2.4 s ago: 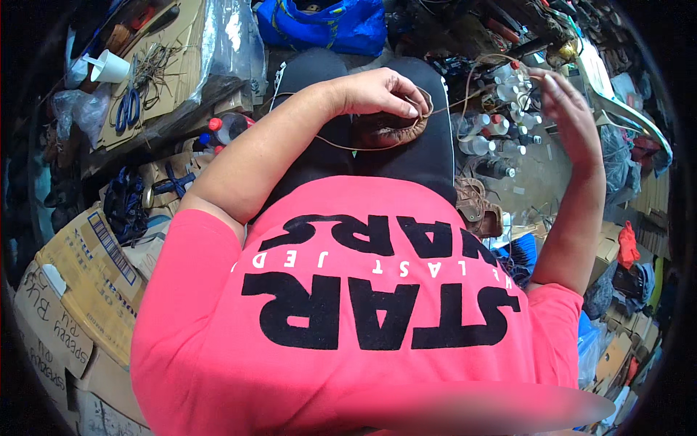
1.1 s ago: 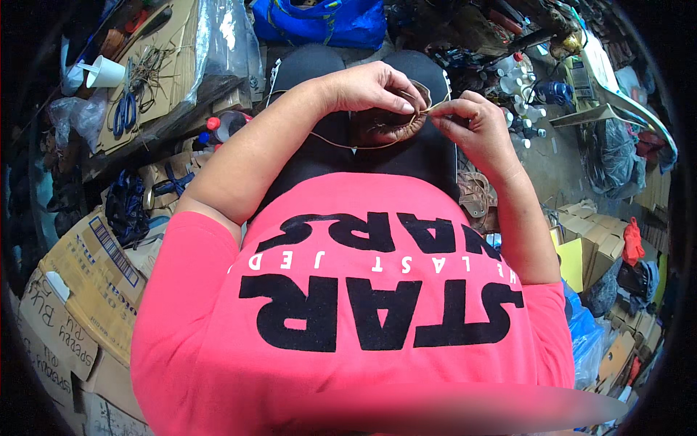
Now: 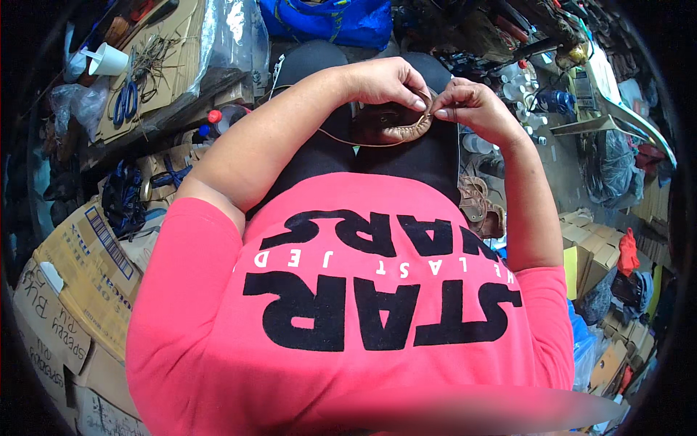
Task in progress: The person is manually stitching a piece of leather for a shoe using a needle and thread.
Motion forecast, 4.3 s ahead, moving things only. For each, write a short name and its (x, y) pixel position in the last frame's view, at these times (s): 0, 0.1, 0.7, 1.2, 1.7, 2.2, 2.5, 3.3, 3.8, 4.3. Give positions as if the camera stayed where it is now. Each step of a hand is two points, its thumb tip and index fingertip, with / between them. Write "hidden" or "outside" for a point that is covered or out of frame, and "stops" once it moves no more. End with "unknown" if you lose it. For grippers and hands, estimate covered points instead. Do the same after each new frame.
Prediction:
brown leather shoe upper: (396, 119) (395, 117) (395, 111) (401, 118) (393, 107) (398, 106) (390, 105) (395, 105) (391, 106) (389, 106)
long tan stitching thread: (419, 118) (419, 117) (410, 107) (421, 96) (367, 111) (362, 79) (381, 75) (405, 93) (341, 110) (342, 98)
left hand: (422, 111)/(423, 110) (422, 111)/(424, 109) (394, 80)/(393, 42) (409, 105)/(406, 98) (355, 79)/(360, 67) (300, 73)/(306, 71) (260, 11)/outside (384, 93)/(390, 74) (270, 141)/(261, 135) (294, 122)/(297, 103)
right hand: (435, 117)/(432, 110) (432, 120)/(429, 112) (424, 95)/(429, 84) (421, 94)/(426, 104) (424, 92)/(428, 99) (427, 91)/(431, 93) (422, 90)/(427, 95) (421, 86)/(424, 96) (420, 87)/(423, 100) (414, 92)/(421, 103)

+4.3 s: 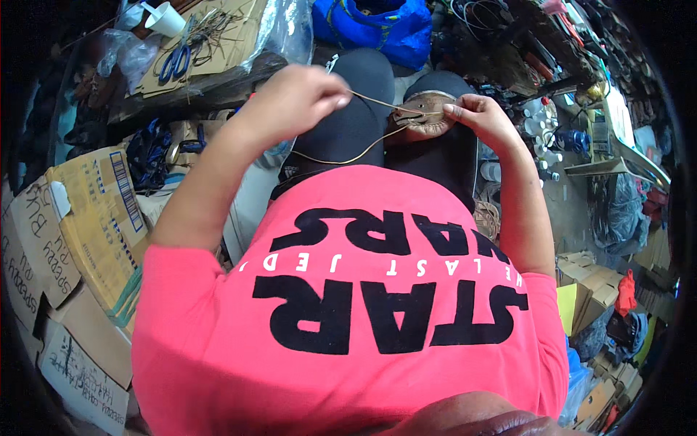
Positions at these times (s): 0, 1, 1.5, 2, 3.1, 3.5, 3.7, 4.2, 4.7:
long tan stitching thread: (381, 102) (381, 73) (342, 49) (362, 150) (362, 150) (380, 135) (388, 132) stops
left hand: (339, 111)/(344, 96) (257, 54)/(281, 51) unknown
right hand: (447, 107)/(451, 118) (475, 91)/(461, 102) (444, 110)/(440, 117) (651, 244)/(661, 257) (502, 320)/(538, 328) (449, 119)/(456, 89) (448, 125)/(462, 106) (446, 133)/(454, 114) (446, 133)/(454, 115)

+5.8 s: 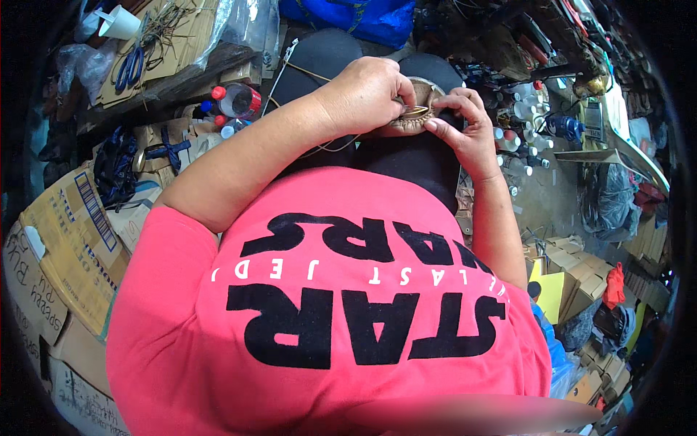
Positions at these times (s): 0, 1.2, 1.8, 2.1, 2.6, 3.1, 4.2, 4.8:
brown leather shoe upper: (412, 112) (407, 112) (404, 109) (401, 108) (397, 105) (396, 102) (396, 110) (398, 111)
long tan stitching thread: (414, 111) (368, 118) (360, 118) (376, 113) (383, 105) (458, 93) (439, 111) (421, 102)
left hand: (398, 107)/(407, 101) (401, 102)/(415, 100) (401, 98)/(411, 94) (415, 90)/(426, 80) (426, 85)/(419, 83) (430, 83)/(422, 90) (423, 99)/(427, 98) (410, 101)/(411, 102)
right hand: (426, 126)/(436, 105) (439, 109)/(439, 104) (455, 115)/(450, 101) (432, 108)/(433, 98) (447, 91)/(433, 90) (620, 126)/(616, 125) (456, 104)/(453, 90) (435, 103)/(439, 106)

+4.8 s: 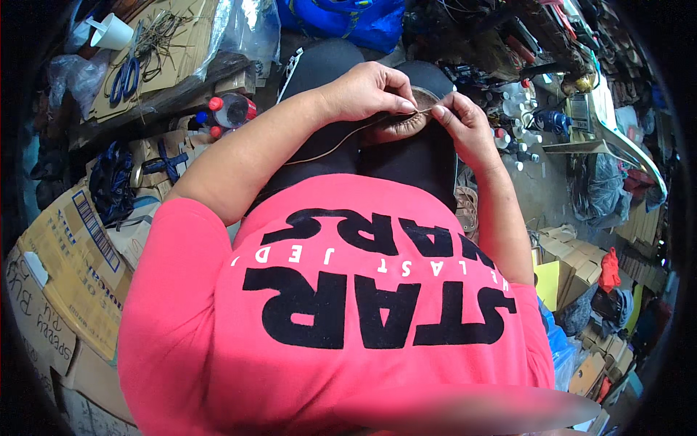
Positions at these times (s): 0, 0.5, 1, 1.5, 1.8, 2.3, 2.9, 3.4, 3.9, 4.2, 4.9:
long tan stitching thread: (421, 110) (430, 113) (429, 115) (431, 116) (430, 115) (428, 117) (387, 117) (452, 116) (434, 126) (437, 127) (409, 106)
left hand: (411, 109)/(411, 109) (422, 110)/(422, 110) stops
right hand: (434, 110)/(437, 112) (449, 124)/(446, 112) (448, 126)/(444, 115) (445, 127)/(443, 118) (443, 127)/(442, 118) (440, 133)/(438, 124) (444, 114)/(440, 111) (543, 107)/(526, 87) (454, 153)/(459, 161) (492, 173)/(492, 147) (420, 118)/(419, 121)

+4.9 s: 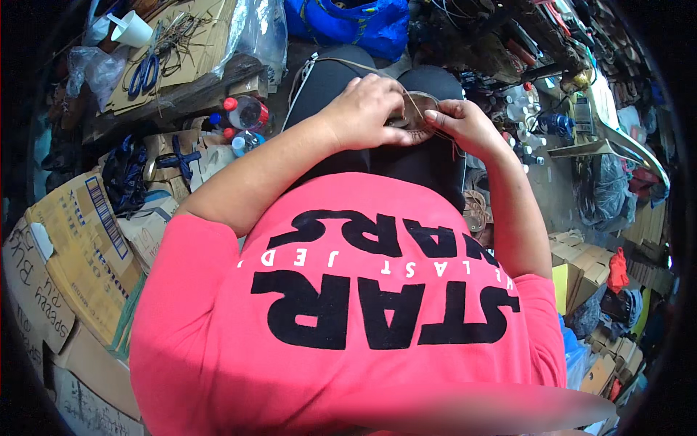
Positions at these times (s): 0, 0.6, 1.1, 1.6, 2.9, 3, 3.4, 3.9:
brown leather shoe upper: (414, 116) (406, 111) (403, 108) (402, 98) (405, 114) stops
long tan stitching thread: (415, 106) (332, 51) (283, 25) (334, 110) (394, 103) (395, 103) (399, 103) (402, 104)
right hand: (425, 117)/(426, 121) (436, 105)/(436, 112) (439, 97)/(442, 104) (425, 82)/(428, 86) (454, 115)/(447, 106) (453, 117)/(446, 107) (452, 112)/(444, 104) (445, 115)/(441, 105)

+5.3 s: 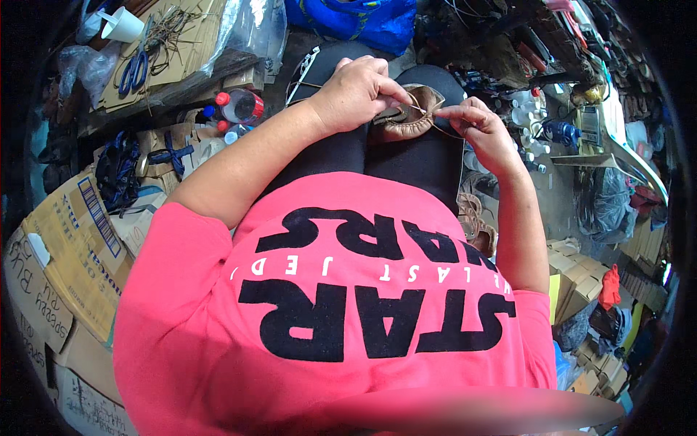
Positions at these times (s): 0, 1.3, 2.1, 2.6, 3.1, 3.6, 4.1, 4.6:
long tan stitching thread: (423, 111) (431, 114) (436, 111) (387, 94) (388, 93) (387, 99) (389, 94) (431, 107)
left hand: (392, 104)/(407, 102) (406, 107)/(402, 99) (410, 108)/(411, 103) (289, 67)/(289, 66) (267, 74)/(271, 62) (278, 63)/(292, 37) (275, 62)/(276, 64) (419, 106)/(417, 95)
right hand: (458, 129)/(437, 112) (445, 115)/(448, 115) (455, 117)/(457, 111) (490, 119)/(490, 121) (484, 150)/(482, 138) (516, 167)/(520, 144) (485, 139)/(477, 142) (447, 112)/(444, 102)

